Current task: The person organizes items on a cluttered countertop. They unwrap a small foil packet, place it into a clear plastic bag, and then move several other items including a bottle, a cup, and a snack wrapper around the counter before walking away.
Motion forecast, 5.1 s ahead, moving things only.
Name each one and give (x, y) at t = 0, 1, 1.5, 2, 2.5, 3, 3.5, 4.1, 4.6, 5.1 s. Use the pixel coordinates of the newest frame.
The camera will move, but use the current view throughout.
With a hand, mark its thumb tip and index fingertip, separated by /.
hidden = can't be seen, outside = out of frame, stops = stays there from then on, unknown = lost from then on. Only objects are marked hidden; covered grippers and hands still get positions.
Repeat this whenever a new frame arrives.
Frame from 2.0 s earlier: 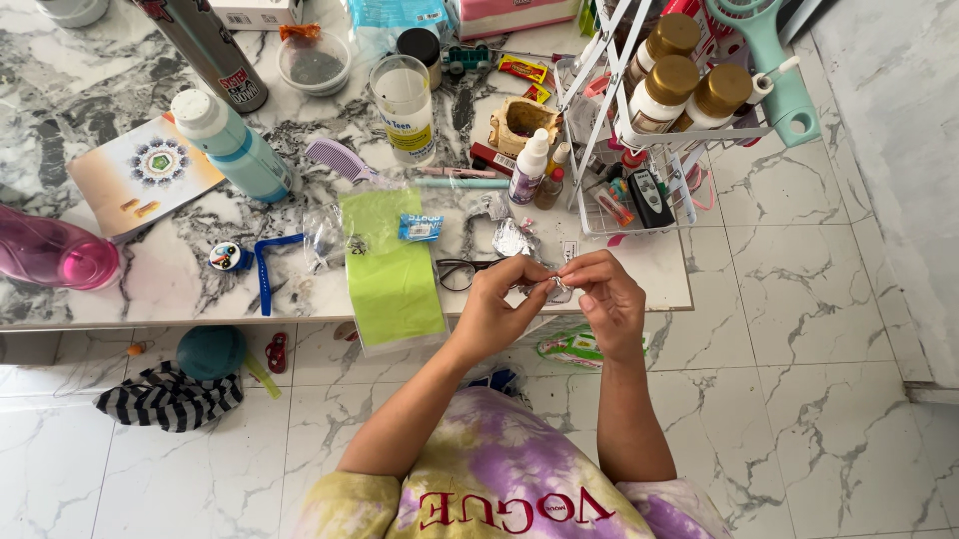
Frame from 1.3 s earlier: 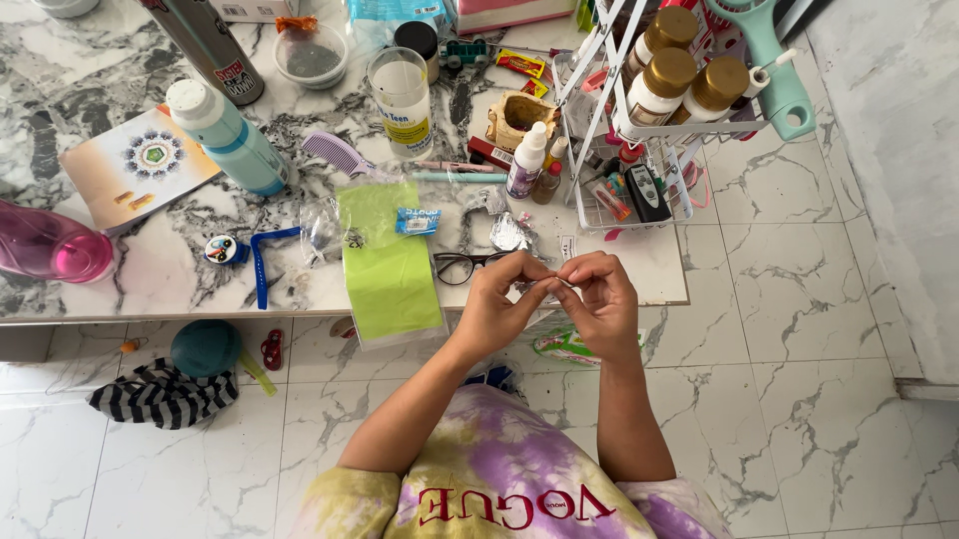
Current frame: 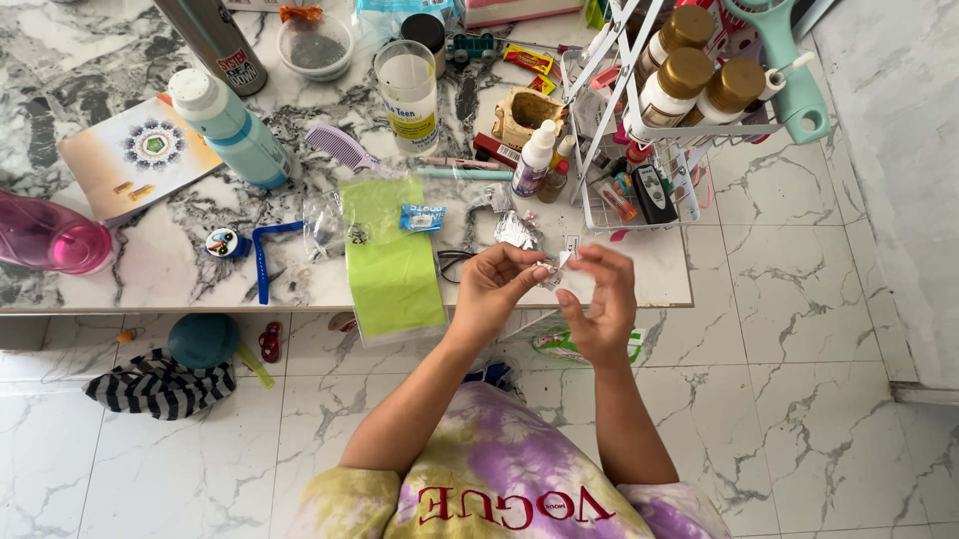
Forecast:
small foil packet: (550, 269) (521, 257) (518, 261) (524, 267) (522, 251) (561, 247) (553, 244) hidden hidden hidden
clear plastic bag: (364, 216) (364, 216) (364, 216) (364, 216) (364, 216) (364, 216) (381, 198) (494, 237) (598, 250) (596, 236)
left hand: (540, 270)/(538, 259) (517, 260)/(515, 246) (515, 262)/(506, 244) (500, 244)/(497, 235) (512, 251)/(506, 239) (480, 238)/(444, 174) (399, 217)/(379, 154) (466, 273)/(475, 216) (486, 267)/(499, 245) (491, 264)/(491, 263)
right hand: (561, 290)/(572, 264) (538, 291)/(527, 278) (527, 274)/(530, 263) (539, 277)/(543, 276) (529, 262)/(536, 243) (569, 259)/(573, 254) (560, 251)/(562, 242) (529, 239)/(519, 206) (691, 205)/(692, 210) (701, 229)/(703, 237)

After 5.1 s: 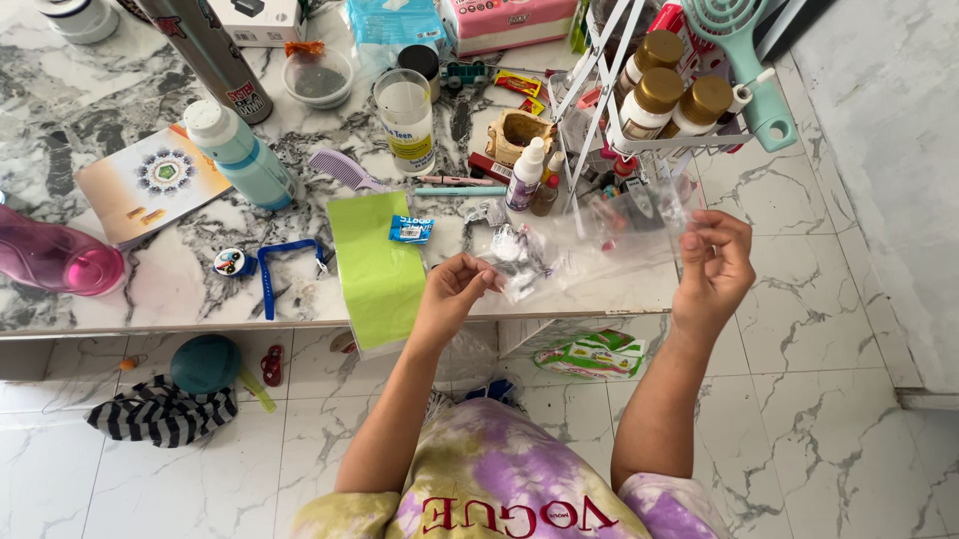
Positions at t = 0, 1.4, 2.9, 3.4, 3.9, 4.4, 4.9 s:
clear plastic bag: (587, 244) (522, 223) (507, 284) (594, 228) (596, 253) (584, 217) (559, 258)
left hand: (489, 275)/(489, 274) (437, 269)/(441, 266) (454, 279)/(459, 266) (499, 293)/(505, 283) (496, 290)/(506, 283) (499, 278)/(502, 274) (516, 299)/(498, 272)
right hand: (685, 233)/(688, 241) (520, 321)/(552, 269) (588, 236)/(610, 187) (702, 218)/(740, 212) (705, 234)/(769, 223) (659, 261)/(703, 212) (621, 245)/(638, 228)

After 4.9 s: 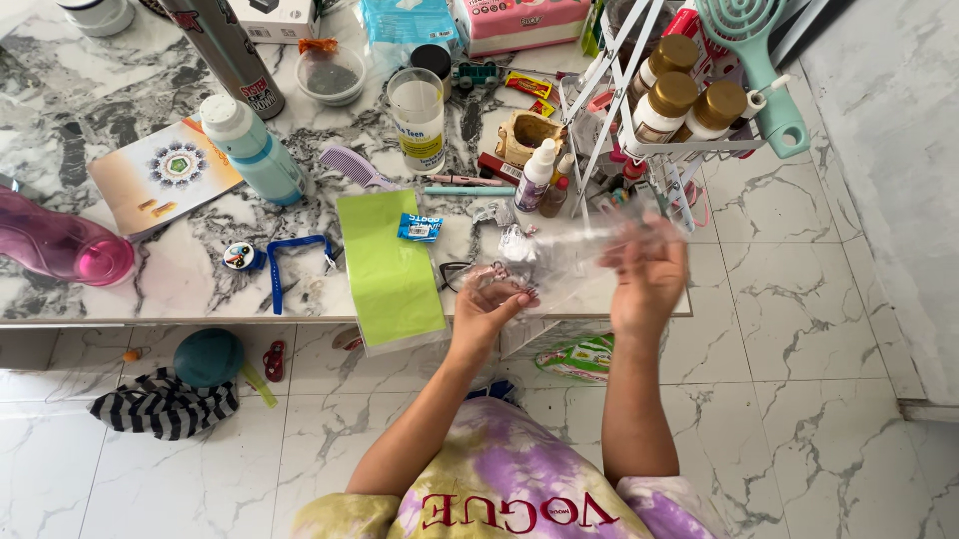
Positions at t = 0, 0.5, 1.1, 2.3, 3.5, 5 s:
clear plastic bag: (566, 258) (555, 292) (564, 292) (514, 205) (498, 303) (516, 292)
left hand: (521, 298)/(503, 271) (483, 307)/(475, 269) (479, 315)/(476, 276) (478, 296)/(473, 281) (458, 265)/(470, 248) (491, 288)/(491, 252)
right hand: (627, 246)/(645, 229) (630, 292)/(634, 259) (694, 241)/(685, 230) (538, 303)/(547, 260) (555, 285)/(537, 287) (560, 310)/(551, 303)

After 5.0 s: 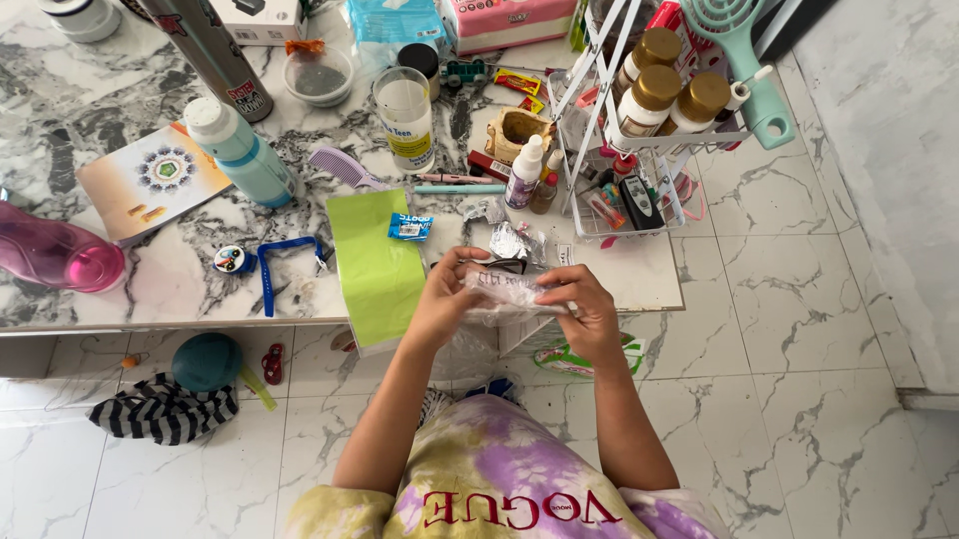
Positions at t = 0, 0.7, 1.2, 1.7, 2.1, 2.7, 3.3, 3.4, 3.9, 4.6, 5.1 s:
clear plastic bag: (509, 292) (512, 284) (537, 291) (519, 281) (540, 273) (565, 276) (564, 268) (618, 226) (629, 77) hidden hidden
left hand: (484, 288)/(484, 252) (495, 286)/(480, 247) (523, 303)/(511, 292) (505, 269)/(518, 269) (527, 282)/(525, 277) (553, 280)/(539, 268) (537, 263)/(533, 257) (524, 257)/(524, 241) (501, 258)/(498, 239) (545, 254)/(546, 237) (536, 253)/(538, 237)
right hand: (553, 309)/(544, 302) (536, 299)/(538, 279) (549, 293)/(558, 266) (531, 313)/(510, 290) (550, 289)/(558, 270) (566, 280)/(575, 274) (561, 276)/(574, 260) (610, 234)/(629, 220) (646, 86)/(654, 50) (641, 49)/(643, 29) (644, 62)/(634, 23)

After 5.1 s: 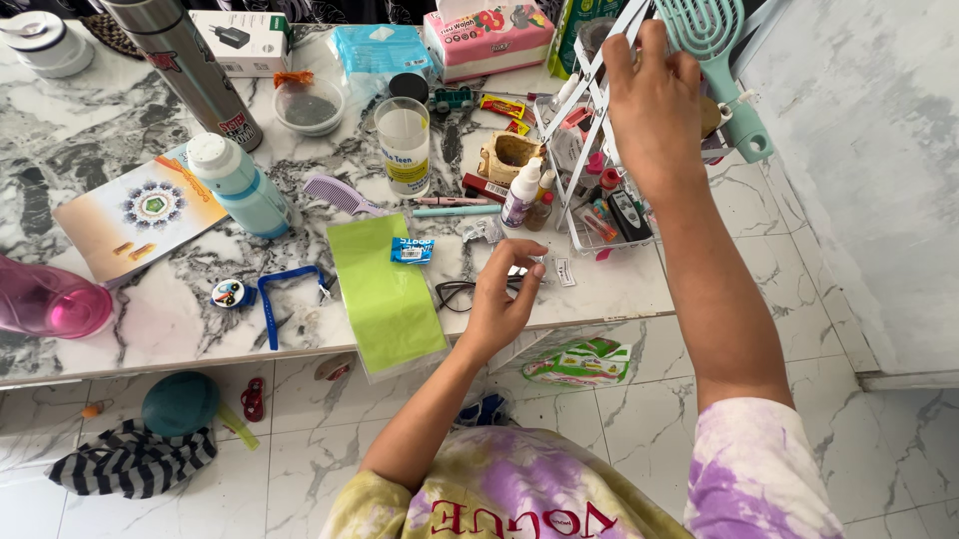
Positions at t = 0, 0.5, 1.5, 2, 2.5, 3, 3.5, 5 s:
small brown bottle with red cap: (538, 211) (538, 211) (531, 214) (616, 211) (587, 225) stops
white spray bottle with purple label: (521, 193) (521, 193) (521, 193) (521, 193) (521, 193) (519, 199) (683, 212) (609, 184)
left hand: (540, 268)/(540, 253) (489, 257)/(487, 245) (499, 264)/(496, 252) (523, 254)/(520, 242) (512, 252)/(508, 240) (515, 254)/(512, 241) (569, 253)/(574, 222) (569, 222)/(557, 210)
right hand: (628, 87)/(618, 53) (632, 86)/(623, 80) (532, 213)/(538, 191) (627, 212)/(635, 192) (587, 227)/(594, 201) (507, 200)/(534, 160) (691, 207)/(722, 196) (625, 169)/(632, 156)

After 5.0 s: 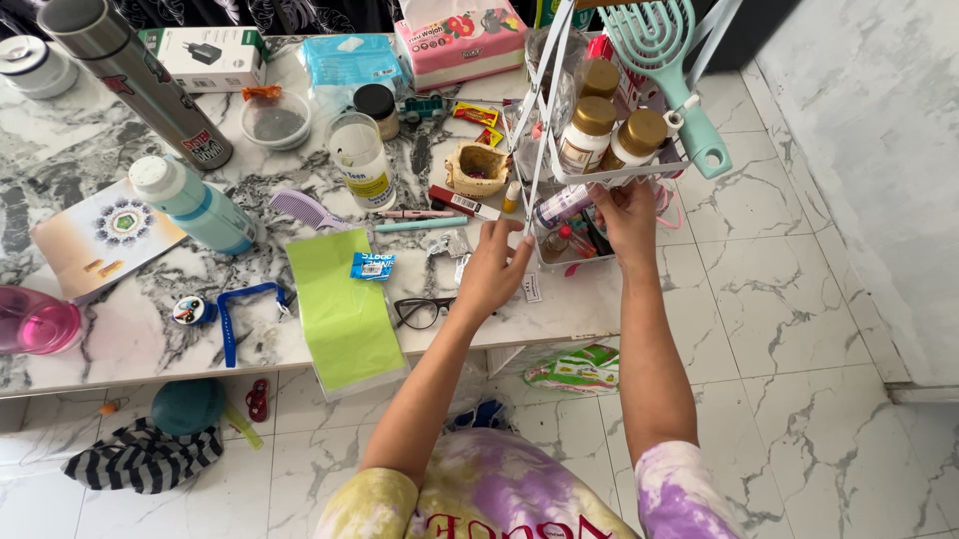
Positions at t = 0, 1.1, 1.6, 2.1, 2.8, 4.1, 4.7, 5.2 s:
white spray bottle with purple label: (577, 199) (556, 217) (550, 213) (537, 207) stops
red and white lipstick box: (463, 204) (463, 204) (463, 204) (463, 204) (475, 250) (588, 219) stops
teal and pink pens: (421, 220) (421, 220) (421, 220) (421, 220) (421, 220) (398, 225) (405, 251) (496, 271)
left hand: (530, 240)/(521, 227) (554, 261)/(537, 218) (546, 260)/(526, 221) (418, 261)/(398, 231) (399, 263)/(384, 238) (328, 283)/(308, 266) (426, 291)/(411, 260) (503, 310)/(509, 301)
right hand: (591, 184)/(601, 170) (559, 198)/(572, 187) (546, 217)/(562, 189) (561, 225)/(577, 216) (496, 278)/(502, 262) (424, 234)/(418, 216) (400, 263)/(408, 247) (492, 292)/(496, 289)

